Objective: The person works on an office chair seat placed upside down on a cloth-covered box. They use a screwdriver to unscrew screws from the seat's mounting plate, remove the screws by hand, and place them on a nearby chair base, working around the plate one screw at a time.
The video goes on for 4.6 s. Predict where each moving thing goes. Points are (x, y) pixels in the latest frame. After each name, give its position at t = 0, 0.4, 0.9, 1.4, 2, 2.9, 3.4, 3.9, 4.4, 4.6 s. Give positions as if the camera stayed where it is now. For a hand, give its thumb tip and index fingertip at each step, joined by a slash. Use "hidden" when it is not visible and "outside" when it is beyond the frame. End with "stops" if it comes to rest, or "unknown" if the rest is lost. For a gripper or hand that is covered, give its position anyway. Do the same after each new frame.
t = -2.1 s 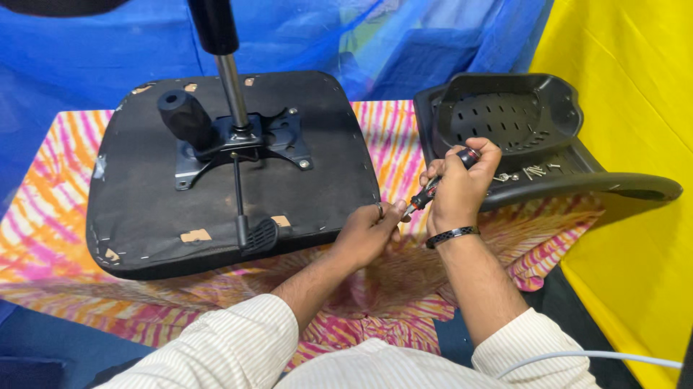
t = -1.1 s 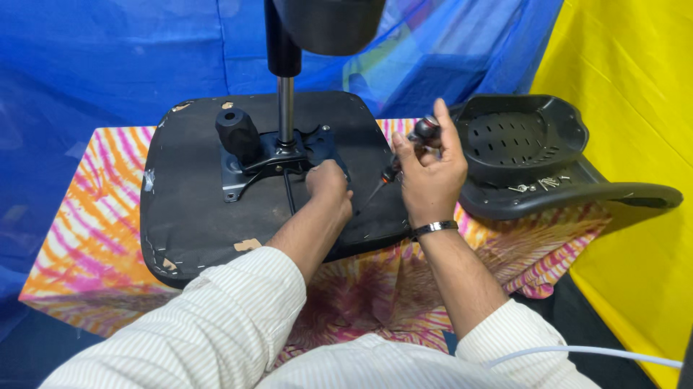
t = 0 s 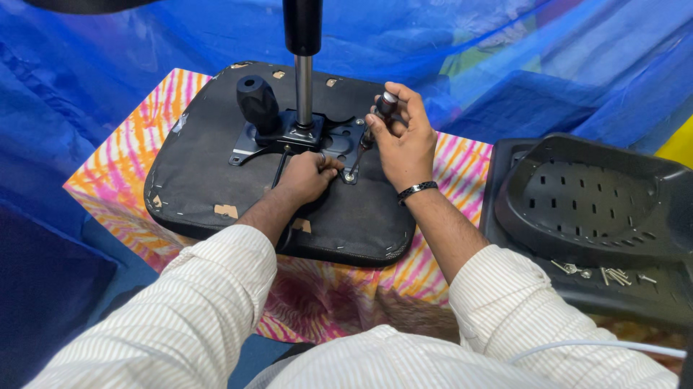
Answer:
black and red screwdriver: (372, 128) (362, 126) (356, 130) (357, 129) (352, 134) (354, 121) (356, 131) (355, 135) (347, 135) (346, 136)
left hand: (335, 171)/(339, 166) (343, 163)/(347, 151) (345, 163)/(349, 157) (348, 163)/(347, 157) (349, 169)/(351, 164) (351, 167)/(348, 164) (349, 161)/(353, 151) (351, 162)/(349, 156) (349, 146)/(335, 142) (351, 149)/(344, 137)
right hand: (370, 118)/(389, 87) (363, 118)/(369, 78) (354, 121)/(361, 82) (356, 112)/(359, 78) (347, 120)/(352, 87) (341, 120)/(357, 82) (355, 123)/(362, 80) (351, 121)/(355, 91) (328, 138)/(343, 99) (336, 129)/(343, 103)

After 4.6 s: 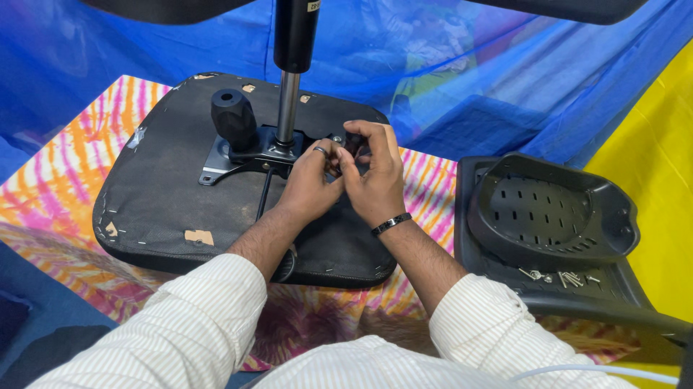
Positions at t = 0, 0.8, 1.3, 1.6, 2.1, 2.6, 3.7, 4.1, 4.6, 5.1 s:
left hand: (349, 170)/(340, 157) (341, 171)/(340, 159) (345, 176)/(340, 160) (346, 183)/(335, 161) (343, 174)/(345, 157) (347, 175)/(343, 160) (345, 175)/(339, 164) (344, 178)/(337, 167) (340, 176)/(335, 173) (342, 178)/(345, 152)
right hand: (340, 151)/(350, 125) (342, 135)/(345, 108) (344, 138)/(347, 115) (334, 145)/(347, 122) (353, 129)/(362, 115) (352, 133)/(357, 113) (341, 134)/(345, 109) (330, 137)/(339, 117) (329, 144)/(338, 116) (355, 139)/(353, 110)

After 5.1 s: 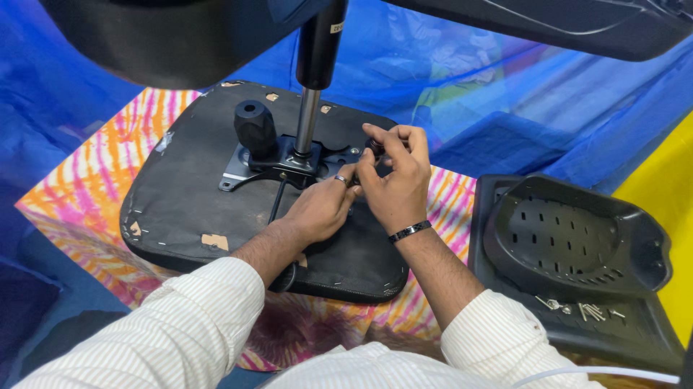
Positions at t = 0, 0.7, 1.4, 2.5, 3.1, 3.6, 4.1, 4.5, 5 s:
silver screw: hidden hidden (372, 210) (353, 210) (360, 208) (361, 210) (362, 210) stops
left hand: (354, 190)/(359, 163) (376, 189)/(367, 179) (367, 193)/(357, 169) (361, 190)/(355, 176) (358, 194)/(353, 183) (359, 197)/(346, 196) (355, 200)/(351, 195) (357, 194)/(355, 186) (355, 195)/(357, 187)
right hand: (368, 153)/(368, 124) (373, 143)/(393, 136) (363, 157)/(368, 138) (363, 155)/(363, 129) (360, 159)/(361, 136) (360, 159)/(367, 129) (371, 153)/(374, 128) (377, 151)/(378, 122) (375, 144)/(375, 120)

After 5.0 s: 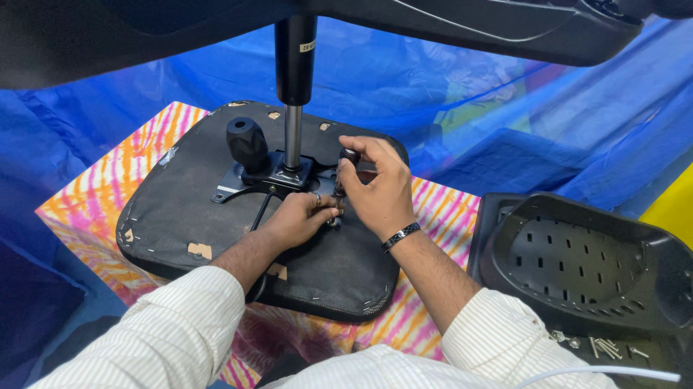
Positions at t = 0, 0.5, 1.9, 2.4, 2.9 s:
left hand: (338, 212)/(342, 204) (341, 215)/(333, 210) (342, 209)/(344, 185) (344, 205)/(347, 183) (345, 209)/(341, 192)
right hand: (344, 161)/(344, 139) (351, 169)/(359, 143) (359, 173)/(365, 146) (362, 165)/(360, 145) (335, 174)/(338, 157)

